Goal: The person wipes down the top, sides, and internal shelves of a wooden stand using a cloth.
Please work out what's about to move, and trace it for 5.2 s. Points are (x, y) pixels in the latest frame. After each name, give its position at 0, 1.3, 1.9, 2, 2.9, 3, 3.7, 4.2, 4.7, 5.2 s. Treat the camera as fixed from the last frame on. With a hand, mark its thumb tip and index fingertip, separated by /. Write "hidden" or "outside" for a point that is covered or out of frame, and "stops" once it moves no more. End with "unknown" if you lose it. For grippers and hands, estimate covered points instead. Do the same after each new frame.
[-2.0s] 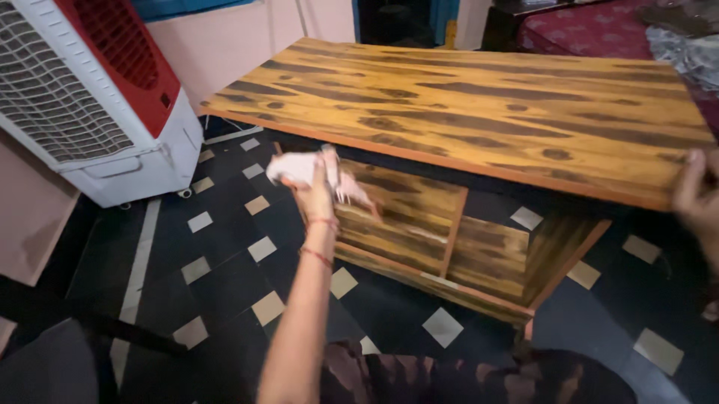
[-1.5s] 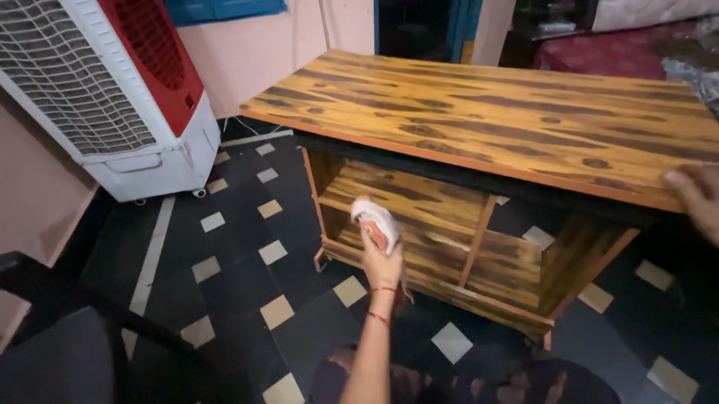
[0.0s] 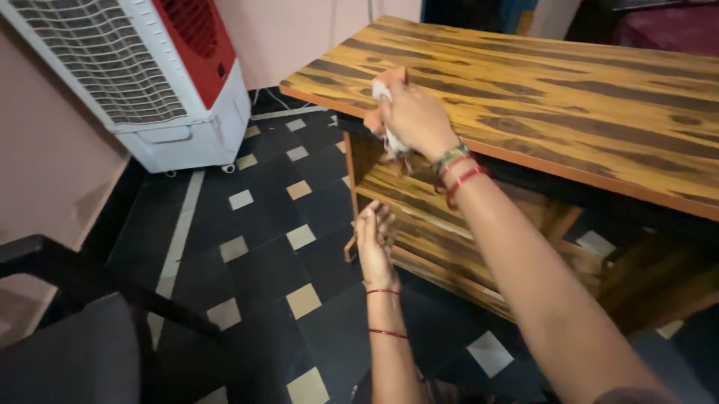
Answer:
orange and white cloth: (389, 110) (503, 157) (417, 223) (422, 223) (431, 121) (354, 98) (440, 88) outside (436, 122) (603, 166)
left hand: (368, 214)/(380, 204) (418, 216)/(412, 197) (430, 226)/(386, 221) (442, 229)/(392, 226) (461, 99)/(441, 88) (384, 81)/(366, 73) (454, 95)/(449, 66) outside (469, 108)/(440, 89) (648, 203)/(611, 146)
right hand: (387, 97)/(396, 84) (496, 186)/(503, 157) (510, 263)/(517, 244) (516, 261)/(520, 243) (557, 258)/(555, 251) (547, 260)/(544, 254) (503, 259)/(504, 255) (504, 277)/(499, 266) (527, 280)/(526, 272) (516, 278)/(520, 272)

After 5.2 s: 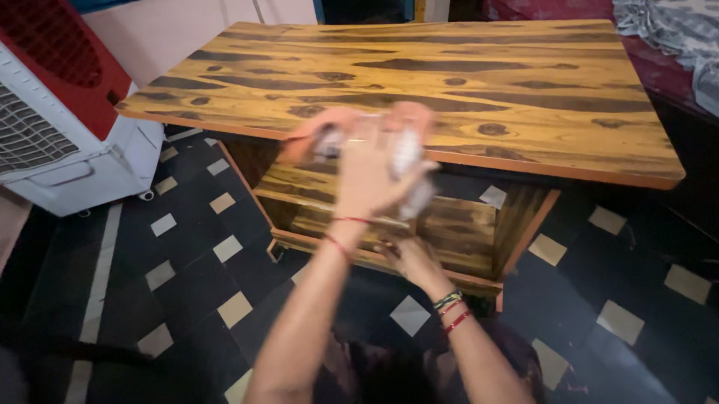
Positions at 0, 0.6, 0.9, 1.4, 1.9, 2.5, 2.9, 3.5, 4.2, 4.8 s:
orange and white cloth: (388, 140) (440, 149) (273, 131) (292, 139) (478, 167) (155, 104) (159, 107) (362, 147) (449, 192) (342, 171)
left hand: (425, 166)/(392, 122) (435, 162)/(457, 140) (289, 147)/(292, 124) (300, 150)/(305, 136) (477, 168)/(486, 154) (167, 113)/(166, 93) (162, 116)/(158, 101) (368, 169)/(379, 137) (433, 182)/(432, 175) (372, 166)/(361, 155)
right hand: (379, 250)/(387, 244) (375, 250)/(380, 236) (377, 245)/(382, 235) (376, 248)/(382, 238) (370, 256)/(371, 236) (367, 255)/(372, 243) (364, 256)/(369, 245) (355, 274)/(361, 259) (374, 262)/(372, 248) (377, 257)/(383, 239)

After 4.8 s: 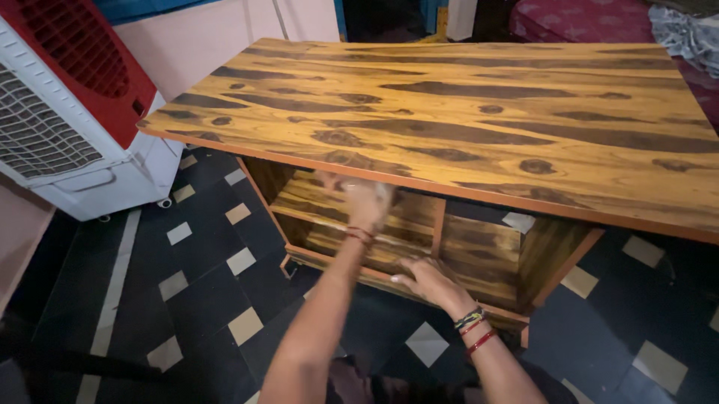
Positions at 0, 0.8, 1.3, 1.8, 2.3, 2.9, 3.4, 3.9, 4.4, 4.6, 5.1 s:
orange and white cloth: (357, 189) (538, 234) (340, 193) (383, 265) (420, 219) (312, 194) (391, 195) (426, 213) (391, 200) (329, 194) (327, 191)
left hand: (389, 184)/(377, 173) (521, 227)/(523, 205) (364, 187)/(340, 170) (378, 254)/(365, 233) (340, 302)/(318, 274) (348, 299)/(321, 278) (346, 301)/(322, 281) (326, 298)/(308, 282) (335, 299)/(312, 279) (344, 301)/(321, 278) (354, 306)/(332, 290)
right hand: (392, 279)/(398, 260) (459, 292)/(462, 267) (457, 286)/(463, 264) (389, 261)/(393, 236) (406, 228)/(422, 204) (309, 205)/(311, 183) (382, 185)/(394, 170) (416, 223)/(437, 209) (377, 210)/(396, 194) (323, 208)/(330, 185) (323, 191)/(331, 181)

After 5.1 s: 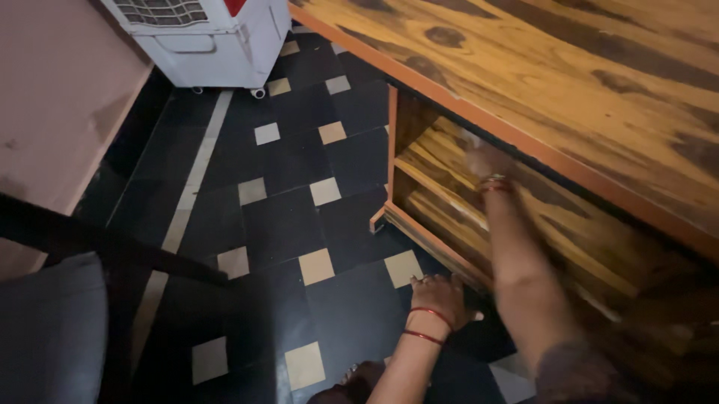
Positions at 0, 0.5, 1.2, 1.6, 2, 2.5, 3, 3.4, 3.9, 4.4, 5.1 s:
orange and white cloth: (474, 141) (631, 228) (597, 253) (580, 213) (470, 181) (609, 210) (462, 144) (430, 126) (583, 202) (507, 198) (469, 204)
left hand: (482, 316)/(451, 278) (485, 308)/(460, 263) (433, 300)/(412, 257) (436, 303)/(412, 260) (442, 307)/(418, 273) (445, 311)/(420, 274) (443, 310)/(417, 271) (444, 308)/(417, 269) (440, 303)/(417, 271) (442, 299)/(420, 259) (415, 311)/(388, 277)
right hand: (470, 140)/(484, 129) (617, 198)/(624, 206) (569, 260)/(603, 253) (556, 223)/(586, 203) (470, 196)/(484, 169) (595, 222)/(634, 217) (452, 160)/(473, 145) (419, 136)/(442, 116) (552, 187)/(571, 163) (492, 212)/(511, 185) (464, 217)/(470, 201)

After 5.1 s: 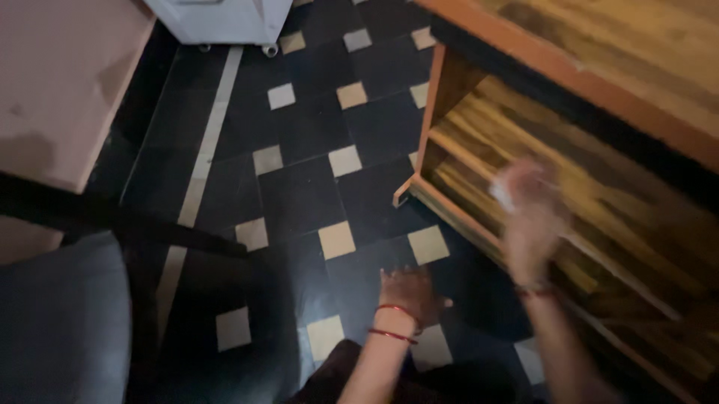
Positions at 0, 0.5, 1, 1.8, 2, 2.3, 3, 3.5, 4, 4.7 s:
orange and white cloth: (517, 186) (575, 210) (640, 269) outside (670, 303) (682, 291) (679, 291) outside (672, 315) (447, 205)
left hand: (451, 301)/(421, 261) (415, 312)/(389, 277) (358, 297)/(341, 258) (336, 330)/(319, 283) (335, 329)/(315, 282) (366, 336)/(346, 276) (447, 327)/(421, 268) (469, 328)/(443, 267) (456, 299)/(419, 264) (468, 315)/(436, 269)
right hand: (509, 201)/(519, 183) (570, 227)/(584, 204) (633, 278)/(654, 251) outside outside (694, 271)/(678, 288) (688, 264)/(684, 288) (703, 258)/(700, 276) (634, 298)/(657, 302) (448, 220)/(461, 196)

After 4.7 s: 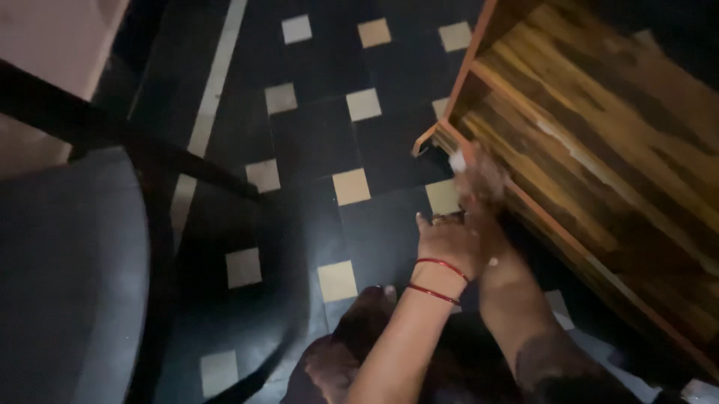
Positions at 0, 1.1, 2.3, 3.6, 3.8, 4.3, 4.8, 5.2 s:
orange and white cloth: (466, 162) (501, 195) (569, 270) outside outside hidden outside outside
left hand: (492, 262)/(461, 218) (475, 250)/(435, 206) (508, 245)/(479, 202) outside outside unknown
right hand: (466, 177)/(483, 153) (506, 197)/(508, 189) (581, 288)/(579, 255) outside unknown

